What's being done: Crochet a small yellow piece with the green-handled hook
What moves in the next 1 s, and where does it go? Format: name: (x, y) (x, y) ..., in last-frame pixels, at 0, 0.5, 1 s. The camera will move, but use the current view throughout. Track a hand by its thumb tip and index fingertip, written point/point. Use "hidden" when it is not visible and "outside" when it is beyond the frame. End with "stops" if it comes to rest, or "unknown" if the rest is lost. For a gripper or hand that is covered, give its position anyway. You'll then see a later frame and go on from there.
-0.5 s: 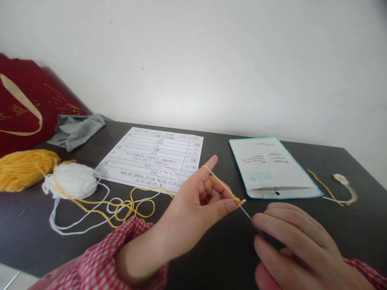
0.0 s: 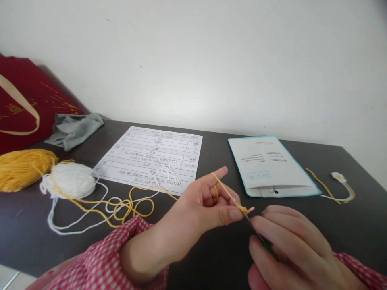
green-handled crochet hook: (265, 242) (280, 239) (299, 236)
small yellow crochet piece: (243, 210) (235, 209) (231, 212)
left hand: (257, 212)/(231, 168) (236, 205)/(235, 194) (234, 210)/(234, 185)

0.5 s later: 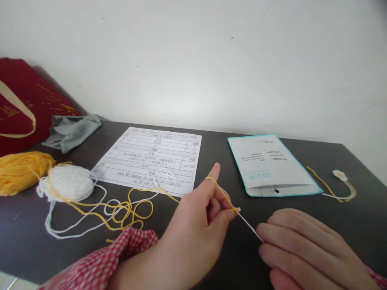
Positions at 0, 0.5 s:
green-handled crochet hook: (282, 241) (302, 238)
left hand: (236, 206)/(236, 194) (235, 211)/(234, 185)

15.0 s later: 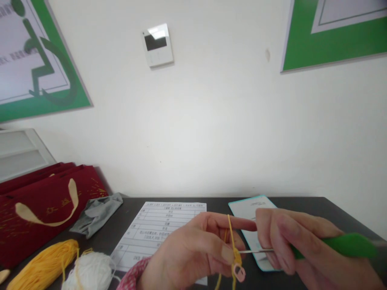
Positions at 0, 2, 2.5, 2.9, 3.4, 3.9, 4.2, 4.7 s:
green-handled crochet hook: (314, 248) (255, 257) (265, 254) (275, 250) (291, 245) (286, 229) (282, 244) (281, 228)
small yellow crochet piece: (236, 262) (235, 243) (233, 258) (238, 270) (239, 233) (235, 231) (234, 226) (242, 236)
left hand: (236, 268)/(258, 228) (252, 262)/(242, 207) (245, 281)/(249, 219) (240, 283)/(267, 245) (258, 245)/(228, 188) (241, 234)/(238, 226) (239, 230)/(227, 188) (253, 249)/(229, 195)
right hand: (270, 210)/(284, 279) (243, 278)/(237, 267) unknown

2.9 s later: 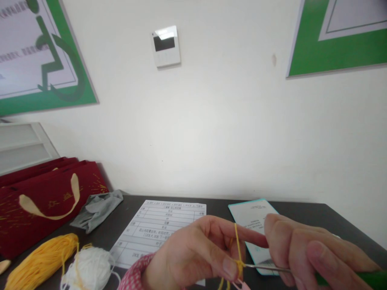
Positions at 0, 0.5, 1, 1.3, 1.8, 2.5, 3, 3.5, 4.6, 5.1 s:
green-handled crochet hook: (276, 252) (292, 247) (288, 232) (284, 246) (284, 230) (276, 222) (282, 247) (286, 246) (285, 253) (282, 255)
small yellow crochet piece: (239, 269) (240, 234) (237, 232) (235, 227) (244, 237) (248, 239) (242, 231) (245, 228) (246, 230) (245, 234)
left hand: (242, 282)/(268, 247) (260, 246)/(230, 190) (243, 235)/(239, 227) (241, 231)/(229, 190) (255, 249)/(231, 196) (256, 249)/(236, 199) (257, 242)/(227, 188) (251, 235)/(234, 194) (241, 233)/(237, 201) (240, 235)/(234, 202)

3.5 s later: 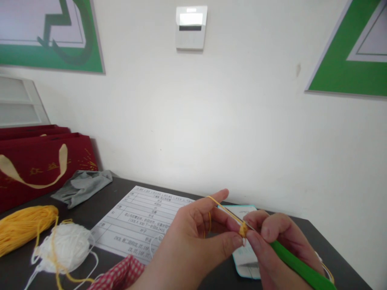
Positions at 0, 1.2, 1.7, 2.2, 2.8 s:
green-handled crochet hook: (285, 255) (286, 262) (282, 264) (277, 266) (282, 257)
small yellow crochet piece: (244, 230) (246, 233) (243, 237) (239, 239) (240, 232)
left hand: (252, 239)/(237, 195) (240, 235)/(238, 202) (238, 237)/(236, 203) (239, 238)/(212, 184) (245, 235)/(216, 185)
right hand: (247, 231)/(266, 243) (250, 237)/(271, 251) unknown

